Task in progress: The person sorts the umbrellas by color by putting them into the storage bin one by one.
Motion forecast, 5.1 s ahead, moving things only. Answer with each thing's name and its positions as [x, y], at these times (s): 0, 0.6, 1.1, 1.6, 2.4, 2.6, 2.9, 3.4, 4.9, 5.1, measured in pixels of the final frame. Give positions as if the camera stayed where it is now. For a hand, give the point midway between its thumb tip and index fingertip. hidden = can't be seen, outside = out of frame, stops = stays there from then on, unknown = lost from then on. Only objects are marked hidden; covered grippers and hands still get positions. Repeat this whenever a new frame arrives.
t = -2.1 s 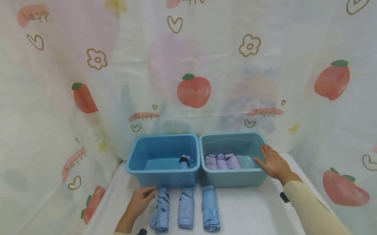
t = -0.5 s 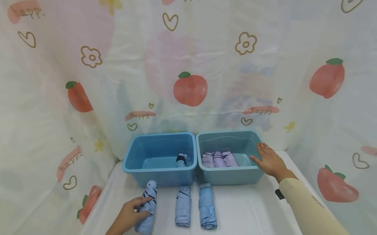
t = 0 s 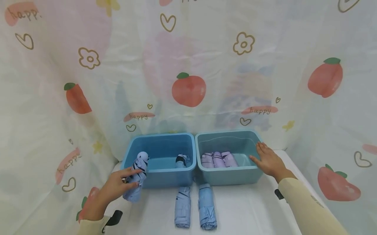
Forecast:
light blue folded umbrella with dark stripes: [137, 176] [141, 150] [149, 156] [158, 159] [164, 162] [163, 162] [164, 162] [174, 162] stops
left hand: [148, 176] [154, 149] [160, 157] [166, 160] [169, 166] [170, 166] [174, 167] [184, 166] [172, 163] [169, 171]

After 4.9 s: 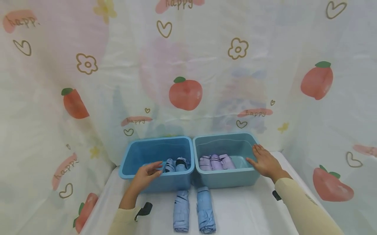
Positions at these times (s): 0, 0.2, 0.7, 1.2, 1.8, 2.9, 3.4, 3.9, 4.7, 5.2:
pale periwinkle folded umbrella: [181, 211] [181, 211] [181, 211] [182, 211] [183, 211] [146, 186] [141, 156] [146, 160] [154, 165] [153, 167]
left hand: [169, 167] [167, 175] [177, 203] [192, 209] [194, 209] [157, 188] [153, 158] [158, 161] [162, 167] [158, 171]

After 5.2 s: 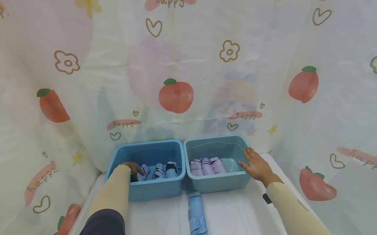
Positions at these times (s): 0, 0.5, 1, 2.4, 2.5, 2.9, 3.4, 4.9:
left hand: [147, 176] [150, 177] [158, 176] [171, 166] [173, 170] [180, 188] [193, 206] [208, 210]

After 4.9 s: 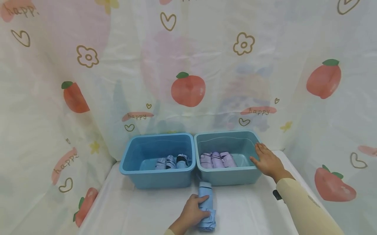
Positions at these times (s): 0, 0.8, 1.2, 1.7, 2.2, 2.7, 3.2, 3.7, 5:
sky blue folded umbrella: [206, 207] [180, 199] [164, 185] [150, 162] [147, 149] [142, 152] [145, 156] [147, 160] [150, 163]
left hand: [217, 203] [190, 201] [175, 186] [161, 165] [156, 150] [153, 153] [153, 159] [155, 163] [159, 164]

